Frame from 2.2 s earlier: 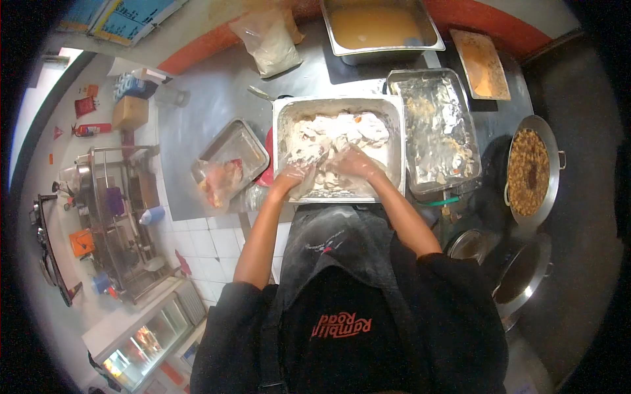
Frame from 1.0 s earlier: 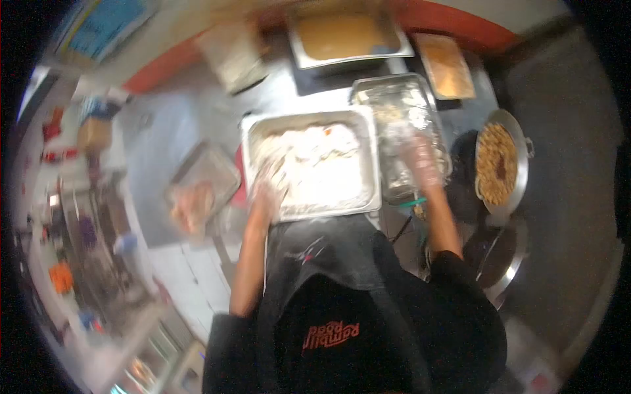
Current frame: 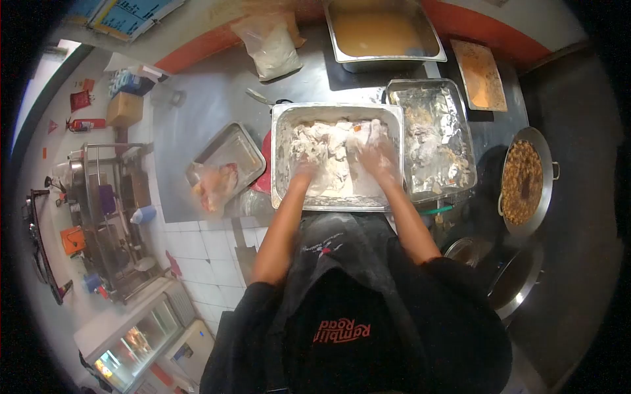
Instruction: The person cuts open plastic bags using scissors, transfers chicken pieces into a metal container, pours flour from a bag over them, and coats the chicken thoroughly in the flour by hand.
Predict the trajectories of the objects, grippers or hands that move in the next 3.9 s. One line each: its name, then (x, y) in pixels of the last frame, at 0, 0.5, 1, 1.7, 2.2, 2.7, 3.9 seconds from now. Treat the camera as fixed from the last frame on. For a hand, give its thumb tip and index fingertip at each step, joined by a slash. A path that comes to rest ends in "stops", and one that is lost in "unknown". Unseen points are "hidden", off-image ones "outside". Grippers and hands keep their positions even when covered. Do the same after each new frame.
left hand: (315, 151)/(308, 135) (315, 148)/(316, 134) (319, 147)/(322, 135) (315, 159)/(314, 146) (314, 174)/(316, 160) (323, 169)/(325, 153) (324, 153)/(323, 143)
right hand: (361, 141)/(362, 131) (364, 134)/(374, 135) (337, 132)/(346, 136) (346, 148)/(356, 152) (342, 159)/(357, 156) (341, 161)/(350, 157) (341, 167)/(348, 167)

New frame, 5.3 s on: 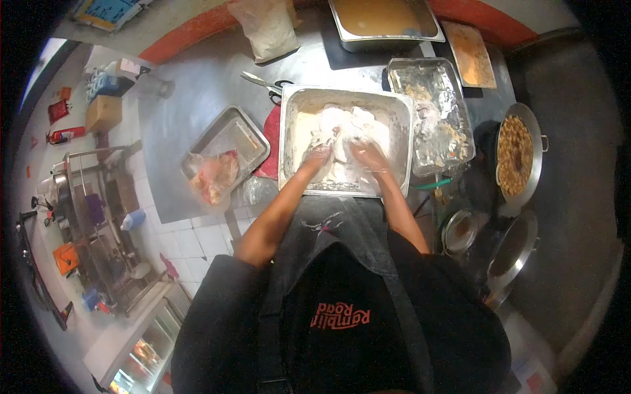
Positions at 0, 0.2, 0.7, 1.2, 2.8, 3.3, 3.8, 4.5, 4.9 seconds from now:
flour-coated chicken piece: hidden hidden hidden (379, 128) (441, 141) stops
flour-coated chicken piece: hidden hidden hidden hidden hidden hidden hidden (346, 143) (357, 138)
left hand: (334, 143)/(329, 129) (323, 128)/(334, 132) (328, 140)/(333, 141) (343, 150)/(344, 139) (337, 156)/(336, 143) (331, 157)/(333, 141) (335, 151)/(339, 145) (331, 148)/(334, 145) (307, 147)/(312, 136)
right hand: (350, 148)/(352, 143) (368, 130)/(358, 134) (360, 145)/(359, 144) (370, 144)/(375, 144) (365, 153)/(374, 154) (352, 156)/(359, 155) (362, 159)/(360, 149) (359, 150)/(351, 140) (373, 137)/(368, 127)

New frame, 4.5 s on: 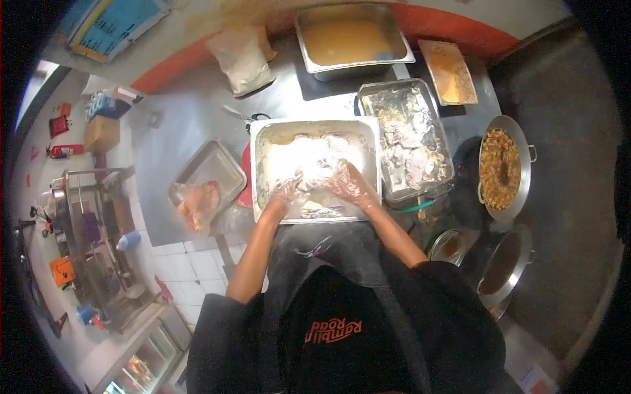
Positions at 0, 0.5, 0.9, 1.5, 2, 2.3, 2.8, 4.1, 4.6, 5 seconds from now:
flour-coated chicken piece: (317, 172) (324, 168) (415, 132) (388, 103) stops
flour-coated chicken piece: hidden hidden hidden (320, 141) (348, 143) (343, 155) (337, 152) (421, 120) stops
flour-coated chicken piece: hidden hidden hidden hidden hidden hidden hidden (314, 181) (342, 152) (342, 147)
left hand: (298, 179)/(302, 175) (277, 178)/(283, 167) (297, 164)/(299, 155) (310, 148)/(311, 140) (303, 170)/(302, 164) (294, 176)/(292, 167) (293, 169)/(293, 153) (310, 189)/(309, 180) (300, 168)/(295, 160) (300, 165)/(296, 161)
right hand: (324, 179)/(317, 170) (332, 167)/(328, 158) (417, 136)/(417, 131) (309, 148)/(322, 139) (339, 158)/(346, 147) (345, 161)/(348, 161) (339, 161)/(341, 157) (313, 191)/(311, 180) (340, 165)/(341, 149) (337, 158)/(338, 144)

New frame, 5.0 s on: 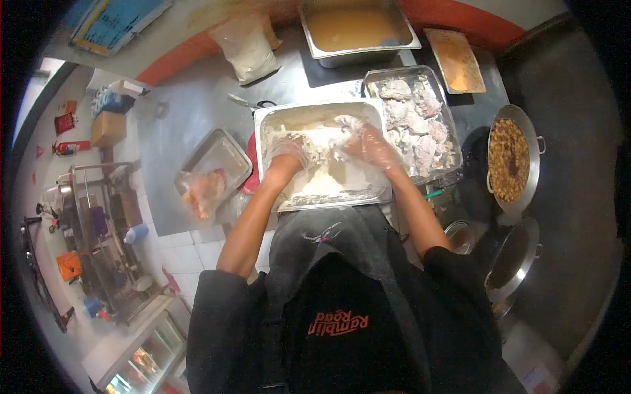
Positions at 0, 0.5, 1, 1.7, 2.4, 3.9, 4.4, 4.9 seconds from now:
clear plastic chicken bag: (202, 193) (202, 193) (202, 193) (190, 200) (196, 214) (203, 213) (203, 224) (206, 217)
small raw chicken piece: hidden hidden hidden (217, 176) (348, 184) stops
flour-coated chicken piece: (347, 130) (400, 114) hidden hidden hidden hidden hidden hidden
left hand: (305, 150)/(301, 146) (351, 139)/(351, 127) (285, 178)/(281, 170) (185, 252)/(184, 248) (183, 232)/(180, 221) (182, 243)/(179, 233) (184, 238)/(180, 228) (196, 234)/(195, 226)
right hand: (342, 141)/(343, 128) (396, 128)/(403, 104) (335, 142)/(329, 126) (185, 193)/(186, 189) (212, 193)/(212, 181) (203, 235)/(208, 229) (198, 214)/(197, 212) (206, 213)/(201, 207)

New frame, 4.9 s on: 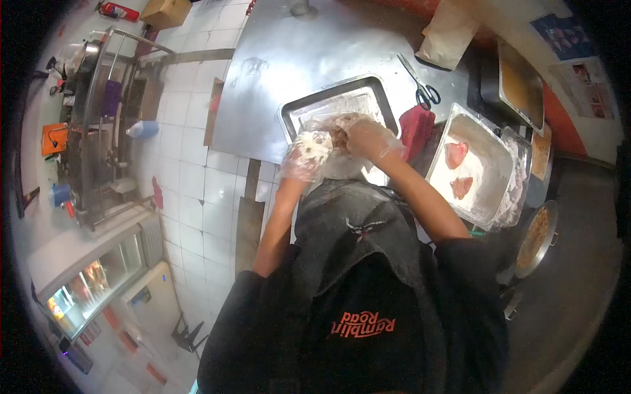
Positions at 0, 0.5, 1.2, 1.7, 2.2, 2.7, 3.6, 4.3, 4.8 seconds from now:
clear plastic chicken bag: (333, 140) (342, 129) (332, 136) (338, 129) (339, 125) (331, 133) (336, 138) (220, 94) (205, 112)
pink raw chicken piece: (340, 136) (426, 141) (460, 150) stops
raw chicken piece with yellowish skin: hidden hidden (331, 127) (354, 120) (471, 155) (477, 151) stops
large raw chicken piece: hidden hidden hidden hidden hidden (336, 142) (425, 139) (475, 165) (475, 165)
left hand: (317, 153)/(320, 142) (312, 134)/(312, 122) (303, 136)/(301, 126) (303, 129)/(300, 115) (332, 142)/(331, 137) (329, 170)/(324, 160) (310, 163)/(308, 149) (182, 119)/(172, 105) (189, 108)/(189, 101)
right hand: (347, 137)/(341, 127) (434, 123)/(430, 108) (336, 130)/(339, 124) (372, 131)/(365, 133) (465, 162)/(473, 144) (351, 141)/(349, 138) (429, 143)/(436, 118) (508, 152)/(512, 148) (512, 179)/(512, 182)

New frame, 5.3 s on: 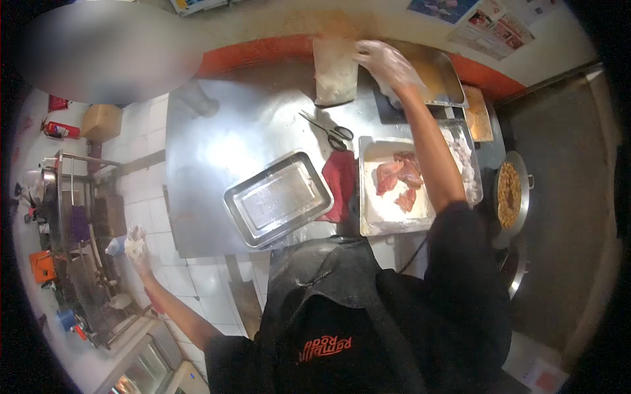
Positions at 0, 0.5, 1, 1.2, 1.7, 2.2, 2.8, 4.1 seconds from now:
clear plastic bag of flour: (335, 71) (342, 72) (379, 145) (391, 135) (393, 127) (397, 154) (392, 125) (341, 81)
left hand: (143, 238)/(136, 227) (251, 198)/(246, 183) (376, 184)/(371, 160) (397, 177)/(402, 147) (409, 167)/(411, 134) (395, 192)/(400, 161) (392, 171)/(391, 144) (349, 112)/(355, 115)
right hand: (361, 59)/(364, 52) (359, 58)/(358, 52) (444, 160)/(445, 146) (449, 161)/(446, 154) (460, 162)/(456, 156) (457, 190)/(458, 183) (458, 160)/(455, 152) (341, 52)/(339, 50)

